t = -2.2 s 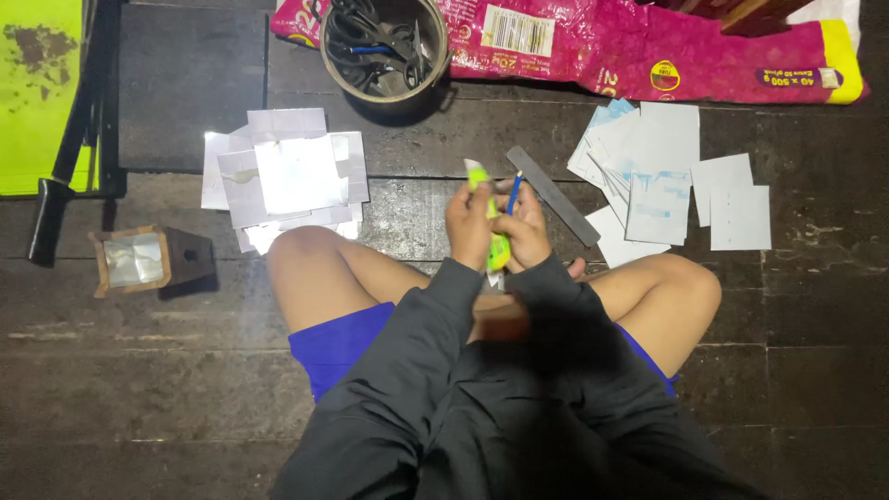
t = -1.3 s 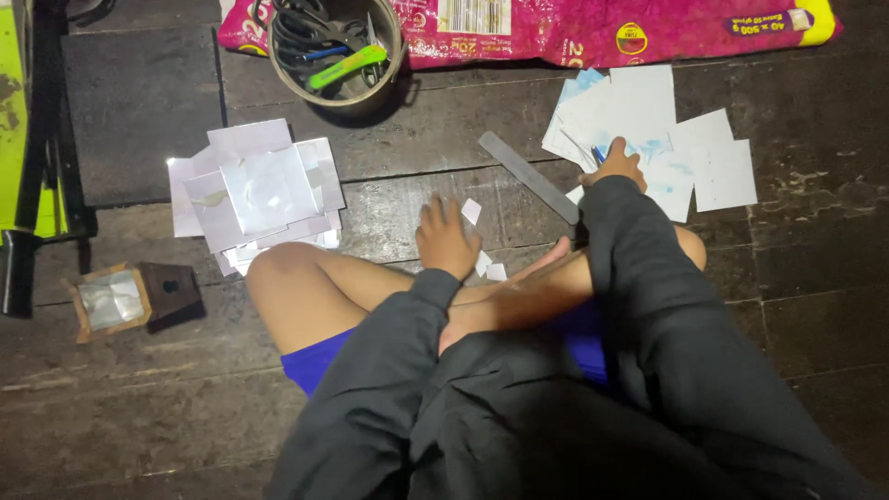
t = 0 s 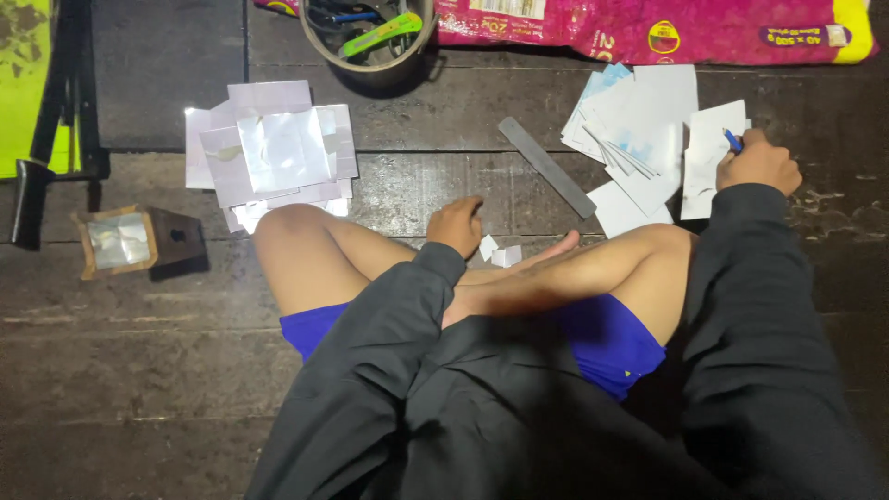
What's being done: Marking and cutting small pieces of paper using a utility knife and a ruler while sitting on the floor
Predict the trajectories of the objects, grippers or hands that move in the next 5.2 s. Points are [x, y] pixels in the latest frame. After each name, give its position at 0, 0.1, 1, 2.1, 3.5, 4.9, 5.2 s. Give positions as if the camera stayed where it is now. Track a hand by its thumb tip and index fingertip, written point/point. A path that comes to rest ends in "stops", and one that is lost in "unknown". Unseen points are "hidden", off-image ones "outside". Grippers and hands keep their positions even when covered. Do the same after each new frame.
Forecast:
blue pen: [732, 140] [737, 138] [529, 206] [530, 160] [508, 170] hidden hidden
metal ruler: [547, 167] [547, 167] [547, 167] [508, 152] [454, 166] stops
left hand: [472, 218]/[479, 199] [471, 216]/[475, 196] [449, 182]/[440, 178] [464, 233]/[451, 195] [463, 221]/[450, 176] [446, 202]/[444, 166] [448, 201]/[442, 165]
right hand: [740, 157]/[744, 145] [743, 156]/[748, 138] [527, 197]/[512, 198] [520, 178]/[528, 157] [505, 180]/[514, 170] [462, 178]/[464, 182] [528, 172]/[530, 180]

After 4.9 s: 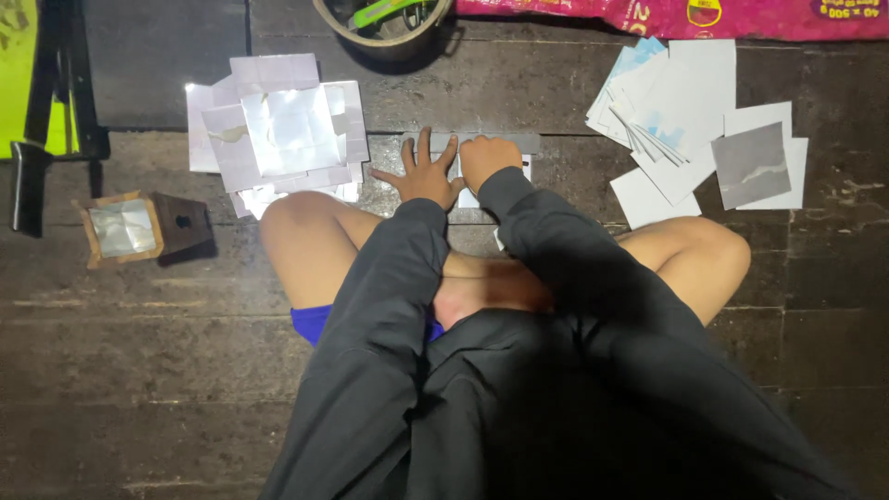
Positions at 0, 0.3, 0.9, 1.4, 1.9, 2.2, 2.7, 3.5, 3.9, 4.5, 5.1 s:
blue pen: hidden hidden [490, 146] [579, 135] [549, 132] [541, 132] [515, 146] [508, 154] [544, 132] [539, 138] [537, 139]
metal ruler: [469, 143] [470, 142] [468, 144] [554, 139] [539, 120] [526, 122] [487, 142] [463, 147] [467, 142] stops
left hand: [456, 182]/[454, 142] [458, 181]/[453, 141] [460, 180]/[444, 141] [464, 180]/[440, 150] [466, 156]/[440, 144] [452, 191]/[445, 180] [454, 190]/[445, 190] [458, 202]/[454, 192] [473, 183]/[456, 139] stops
right hand: [474, 155]/[476, 160] [545, 150]/[546, 158] [495, 166]/[491, 137] [594, 149]/[598, 137] [542, 142]/[546, 135] [537, 142]/[535, 144] [518, 155]/[517, 146] [510, 159]/[507, 145] [527, 142]/[538, 123] [530, 154]/[542, 141] [529, 153]/[540, 143]

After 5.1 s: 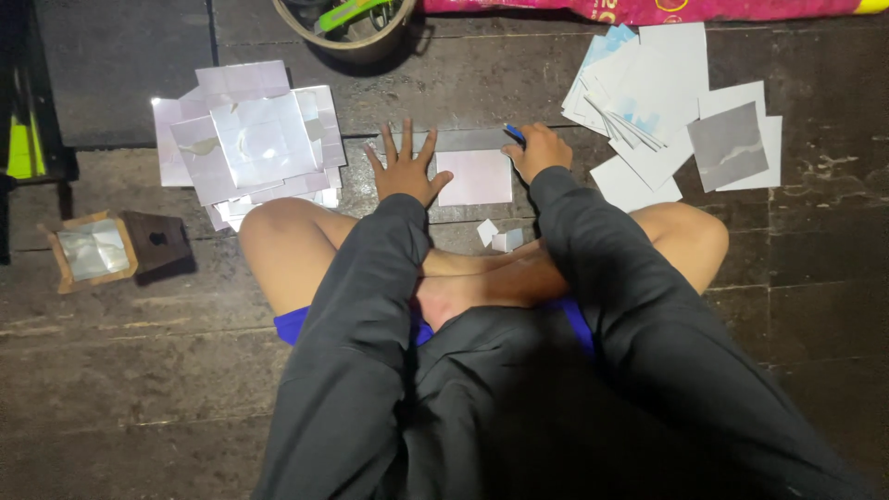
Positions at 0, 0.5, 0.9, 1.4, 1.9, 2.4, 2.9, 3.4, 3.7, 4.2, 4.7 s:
blue pen: [515, 135] [454, 160] [458, 152] [463, 142] [543, 144] [516, 151] [521, 141] [463, 157] [503, 150] stops
metal ruler: [450, 140] [446, 143] [446, 143] [446, 143] [519, 133] [508, 145] [499, 126] [445, 159] [442, 157] [441, 149] [444, 148]
left hand: [451, 176]/[434, 133] [452, 178]/[435, 134] [451, 176]/[435, 133] [450, 174]/[427, 128] [449, 170]/[421, 148] [437, 153]/[434, 161] [432, 194]/[427, 192] [436, 195]/[435, 196] [440, 194]/[434, 195] [455, 188]/[419, 145] [449, 193]/[425, 150]
right hand: [508, 149]/[519, 139] [468, 164]/[460, 161] [465, 158]/[466, 159] [469, 165]/[463, 135] [534, 163]/[552, 139] [495, 165]/[502, 170] [502, 168]/[518, 139] [467, 176]/[462, 152] [497, 172]/[499, 146] [500, 160]/[509, 144] [505, 160]/[506, 135]

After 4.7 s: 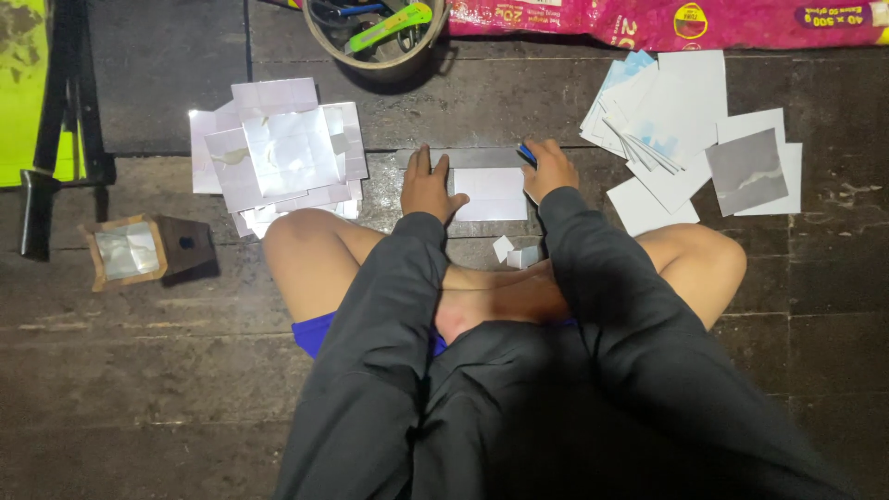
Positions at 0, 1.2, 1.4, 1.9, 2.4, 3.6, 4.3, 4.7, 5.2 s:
blue pen: [526, 154] [462, 168] [470, 163] [488, 150] [566, 153] [538, 153] [496, 170] [539, 153] [543, 147]
metal ruler: [464, 157] [462, 157] [462, 155] [465, 154] [549, 140] [525, 141] [481, 170] [479, 156] [482, 153]
left hand: [467, 201]/[445, 158] [458, 195]/[451, 160] [457, 192]/[449, 158] [459, 191]/[446, 153] [458, 193]/[441, 173] [453, 190]/[446, 171] [473, 206]/[460, 207] [481, 201]/[462, 190] [485, 194]/[464, 150]
right hand: [524, 170]/[526, 146] [480, 176]/[474, 175] [492, 171]/[491, 175] [495, 173]/[503, 153] [549, 169]/[566, 160] [523, 167]/[526, 165] [504, 181]/[493, 161] [532, 170]/[538, 156] [529, 167]/[544, 157]

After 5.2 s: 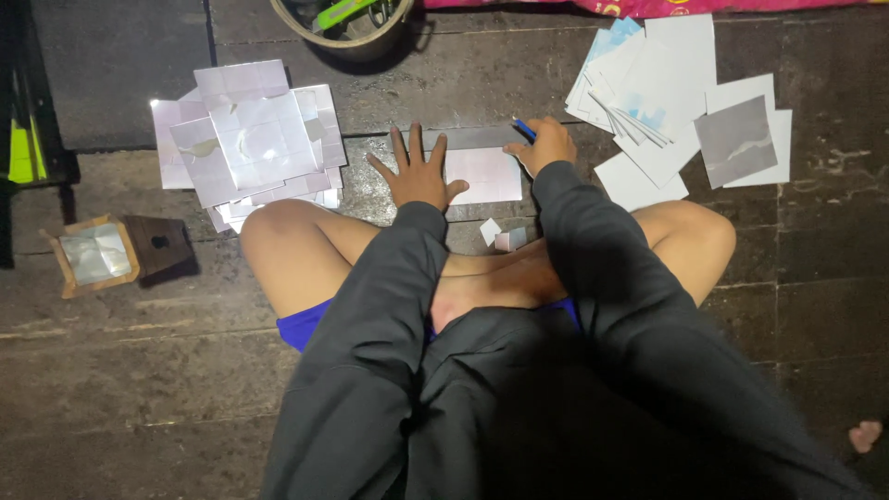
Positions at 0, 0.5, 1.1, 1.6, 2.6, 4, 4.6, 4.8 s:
blue pen: [524, 131] [534, 128] [453, 150] [488, 144] [556, 132] [590, 103] [628, 111] [668, 120]
metal ruler: [461, 139] [454, 143] [431, 148] [431, 151] [542, 123] [529, 149] stops
square silver sheet with blue-and-white back: [483, 168] [483, 168] [483, 168] [483, 168] [472, 161] [275, 127] stops
left hand: [465, 182]/[441, 137] [465, 184]/[438, 139] [454, 186]/[440, 138] [457, 186]/[437, 138] [486, 175]/[431, 162] [300, 143]/[268, 135] [310, 148]/[283, 136] [315, 151]/[289, 141]
right hand: [510, 151]/[525, 141] [518, 142]/[526, 124] [467, 155]/[467, 157] [505, 149]/[508, 157] [550, 148]/[567, 124] [608, 116]/[613, 106] [608, 120]/[634, 104] [636, 102]/[707, 117]

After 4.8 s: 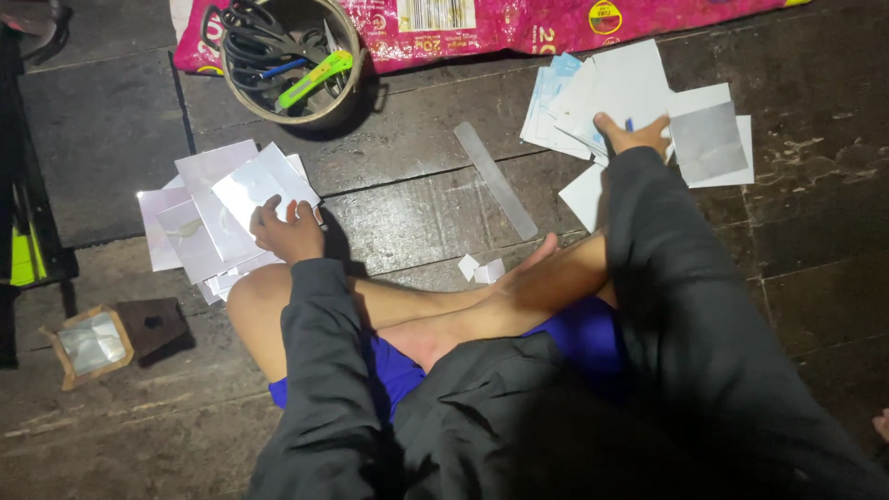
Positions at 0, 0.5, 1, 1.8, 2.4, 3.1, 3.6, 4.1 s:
blue pen: [629, 126] [672, 101] [479, 176] [497, 163] [430, 177] [470, 161] [479, 159] [471, 160]
metal ruler: [496, 181] [496, 181] [496, 181] [478, 166] [404, 186] stops
square silver sheet with blue-and-white back: [267, 190] [262, 195] [248, 194] stops
square silver sheet with white back: [628, 114] [628, 105] [457, 181] [437, 199] stops
left hand: [303, 205]/[278, 199] [310, 205]/[291, 197] [358, 178]/[371, 184] [412, 220]/[404, 216] [416, 218]/[394, 215] [418, 218]/[406, 214] [420, 215]/[391, 183] [420, 214]/[392, 183]
right hand: [596, 114]/[666, 118] [632, 117]/[674, 106] [481, 176]/[483, 179] [487, 194]/[504, 164] [437, 195]/[429, 170] [459, 184]/[472, 163] [461, 184]/[477, 163] [465, 169]/[477, 151]

